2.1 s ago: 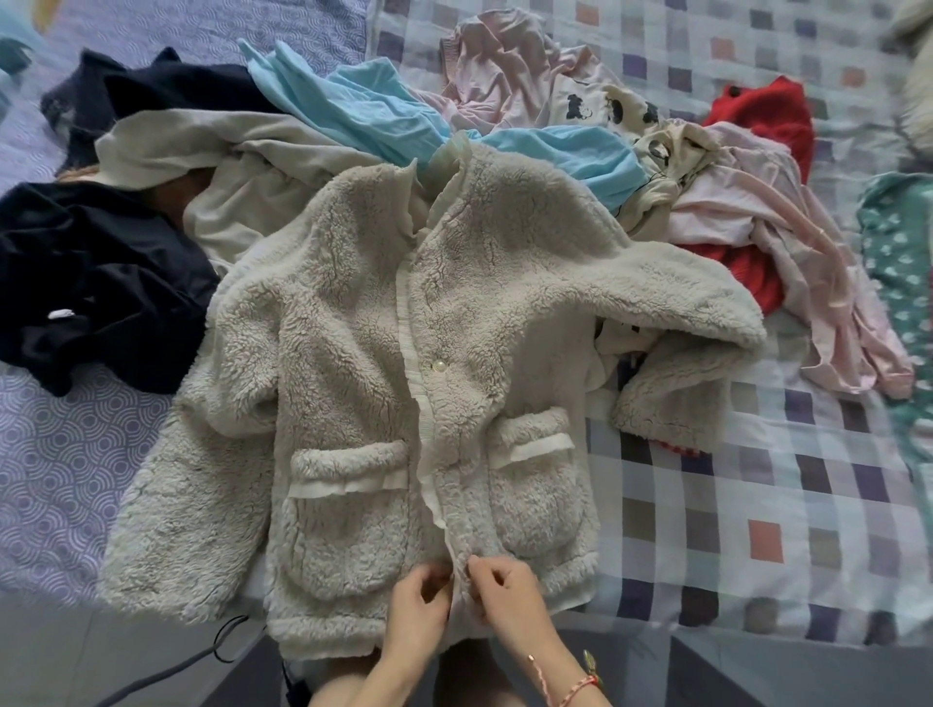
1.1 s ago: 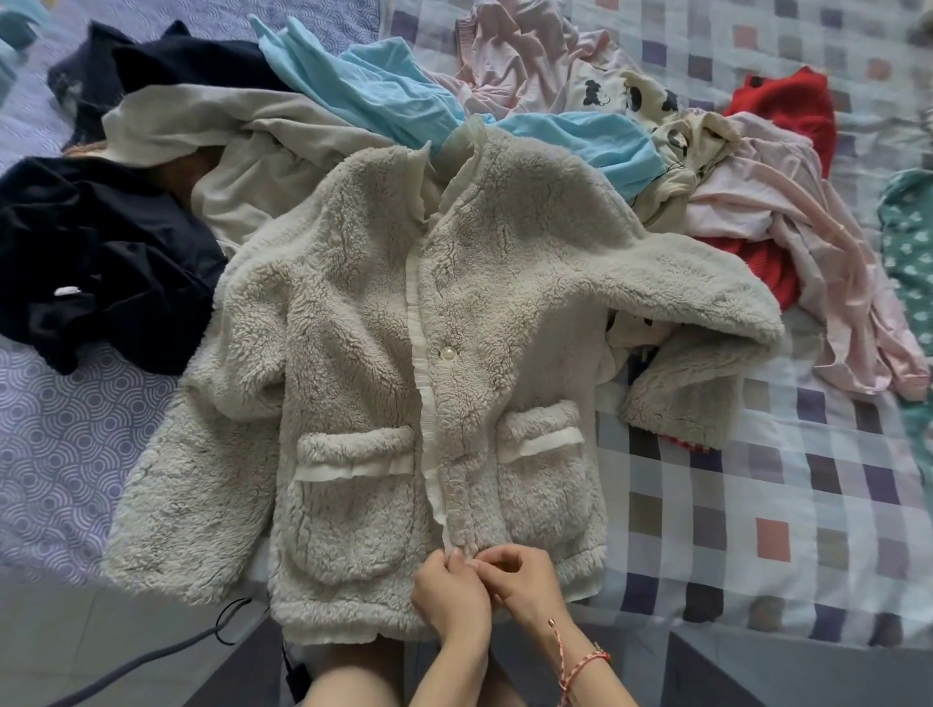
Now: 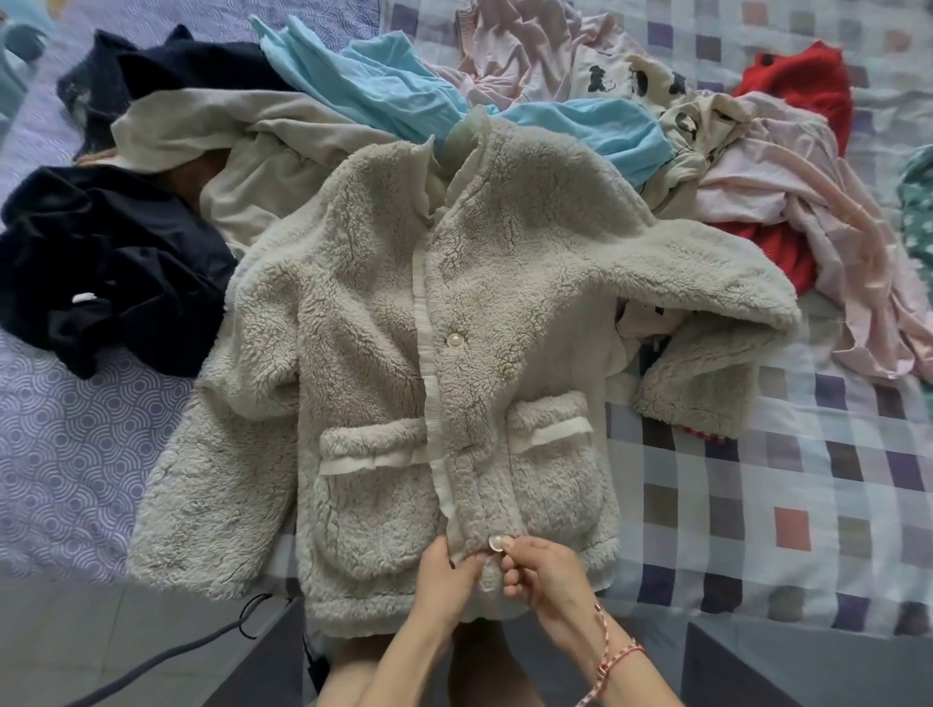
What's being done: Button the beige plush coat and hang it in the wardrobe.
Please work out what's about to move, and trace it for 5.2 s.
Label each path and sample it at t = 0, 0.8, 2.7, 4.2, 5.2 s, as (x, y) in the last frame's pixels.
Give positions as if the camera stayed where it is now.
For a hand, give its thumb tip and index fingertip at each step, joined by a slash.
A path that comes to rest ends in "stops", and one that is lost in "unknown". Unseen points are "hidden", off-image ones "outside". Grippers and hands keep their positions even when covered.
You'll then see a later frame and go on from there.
beige plush coat: (455, 379) (449, 329) hidden hidden hidden
left hand: (479, 559)/(481, 544) (386, 233)/(402, 232) unknown
right hand: (500, 551)/(497, 552) (492, 302)/(490, 304) unknown

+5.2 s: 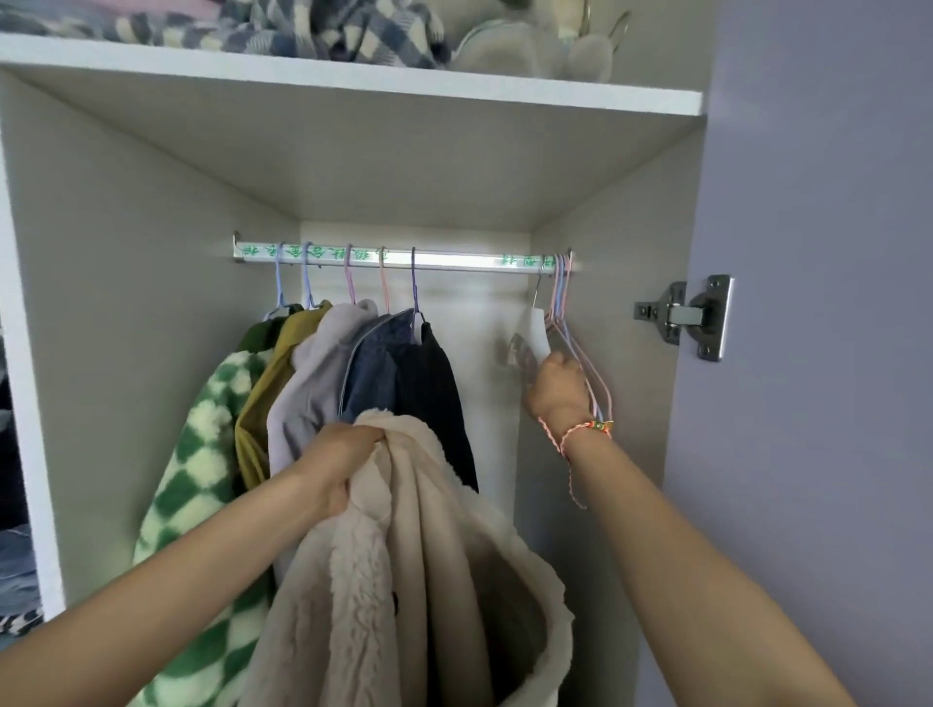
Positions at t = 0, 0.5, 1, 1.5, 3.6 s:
beige plush coat: (408, 590) (398, 526) (362, 599) outside outside
white plastic hanger: (538, 338) (511, 332) (469, 492) hidden outside
left hand: (387, 435)/(382, 440) (370, 432)/(376, 435) (339, 441)/(345, 443) (297, 534)/(286, 557) outside
right hand: (536, 379)/(553, 361) (506, 353)/(502, 352) (450, 437)/(485, 403) (511, 656)/(493, 626) outside

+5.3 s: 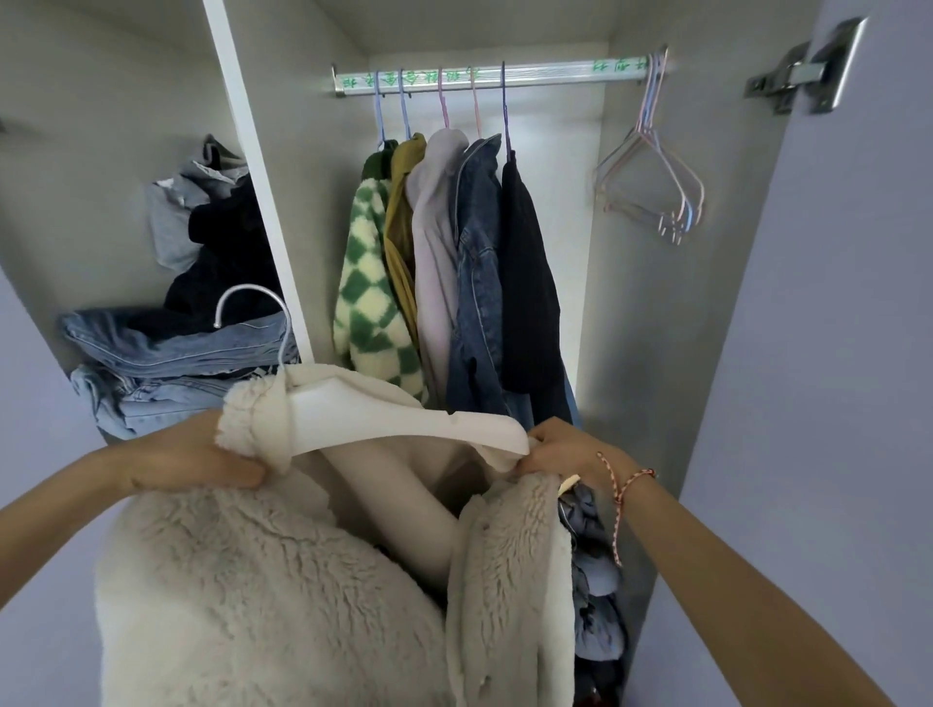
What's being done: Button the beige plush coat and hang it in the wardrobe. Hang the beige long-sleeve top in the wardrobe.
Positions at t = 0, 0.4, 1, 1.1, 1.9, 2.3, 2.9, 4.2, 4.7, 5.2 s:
beige plush coat: (335, 583) (349, 581) (424, 506) (438, 490) (521, 458) (611, 469) (736, 360) (568, 242) (537, 253) (535, 276)
white plastic hanger: hidden hidden (408, 354) (435, 348) (536, 298) (638, 278) (699, 87) (556, 103) (521, 105) (522, 107)
right hand: (505, 474)/(512, 464) (564, 449)/(569, 447) (531, 397)/(533, 369) (557, 394)/(553, 340) (582, 388)/(583, 366) (647, 387)/(653, 369) (720, 213)/(722, 205) (544, 168)/(556, 161) (500, 171)/(521, 158) (495, 244)/(531, 196)

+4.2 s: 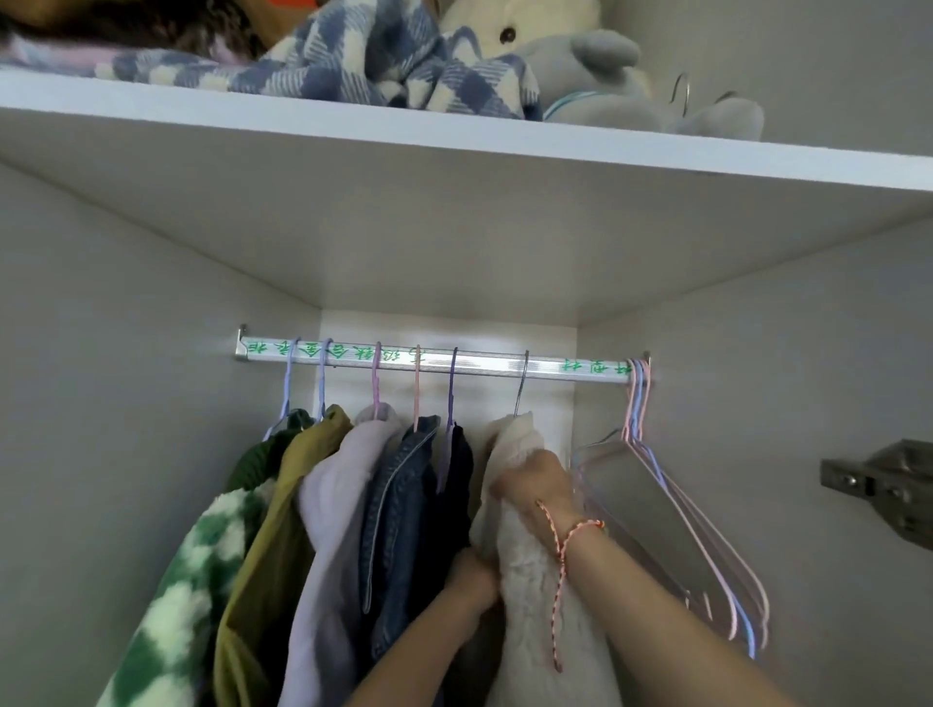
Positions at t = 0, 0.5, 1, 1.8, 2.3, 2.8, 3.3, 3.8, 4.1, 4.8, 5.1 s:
beige plush coat: (536, 598) (486, 613) (477, 702) hidden hidden hidden hidden hidden hidden hidden hidden
white plastic hanger: (518, 408) (474, 402) (465, 443) stops
right hand: (501, 480)/(518, 466) (439, 476)/(472, 453) (402, 645)/(476, 547) unknown

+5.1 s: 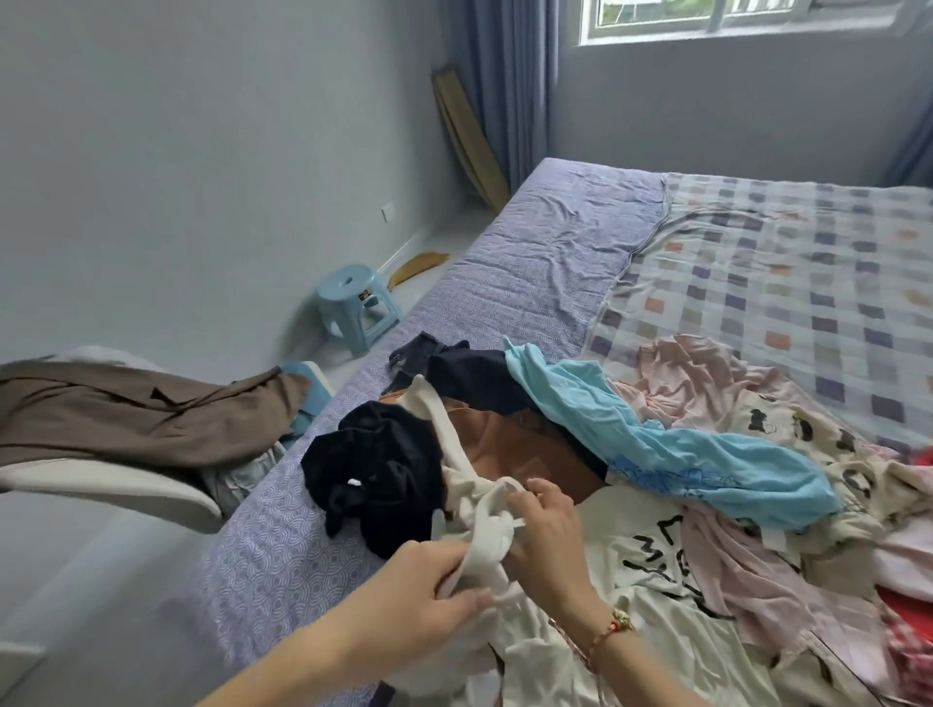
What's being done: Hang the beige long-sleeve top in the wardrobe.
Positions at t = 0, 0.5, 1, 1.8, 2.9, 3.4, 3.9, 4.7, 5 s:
beige long-sleeve top: (469, 561) (380, 689) (409, 584) (678, 666) hidden hidden hidden hidden hidden
left hand: (501, 591)/(491, 591) outside (193, 485)/(251, 451) (422, 428)/(420, 409) unknown
right hand: (510, 526)/(504, 512) (417, 588)/(403, 537) (645, 473)/(668, 452) outside/(930, 519) unknown

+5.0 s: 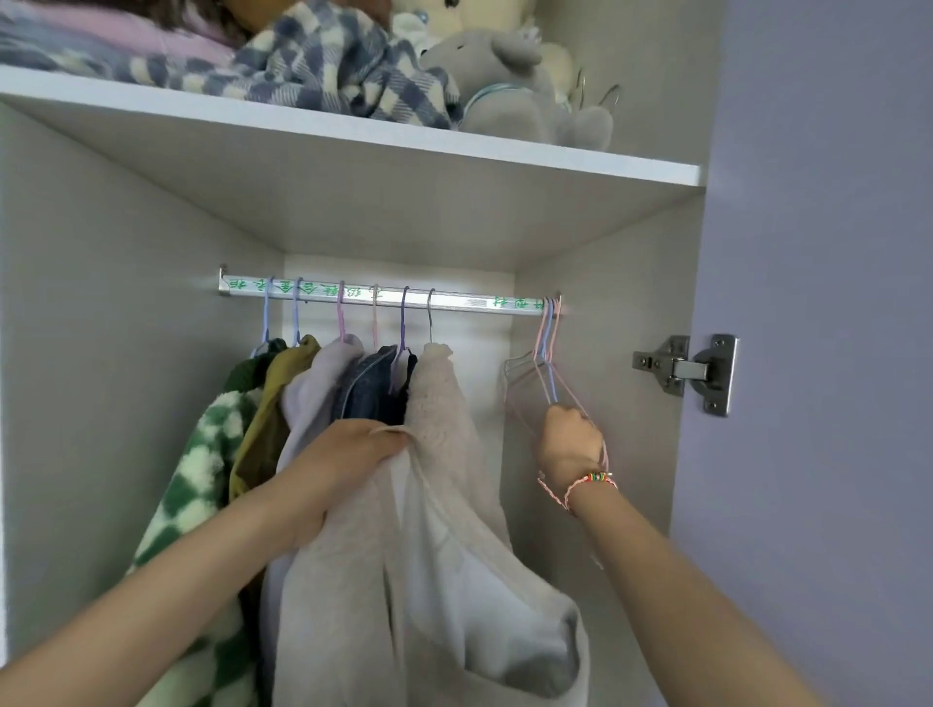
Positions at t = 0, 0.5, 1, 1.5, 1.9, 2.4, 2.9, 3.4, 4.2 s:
beige long-sleeve top: (415, 605) (324, 582) (280, 656) outside outside outside hidden hidden hidden
pink wire hanger: (539, 382) (495, 374) (495, 511) outside outside outside outside hidden outside
left hand: (407, 430)/(415, 450) (340, 447)/(335, 475) (315, 482)/(296, 512) (330, 555)/(291, 594) (253, 619)/(232, 658) outside outside unknown
right hand: (560, 429)/(560, 421) (499, 406)/(493, 409) (471, 474)/(475, 503) (521, 641)/(511, 632) outside outside outside unknown

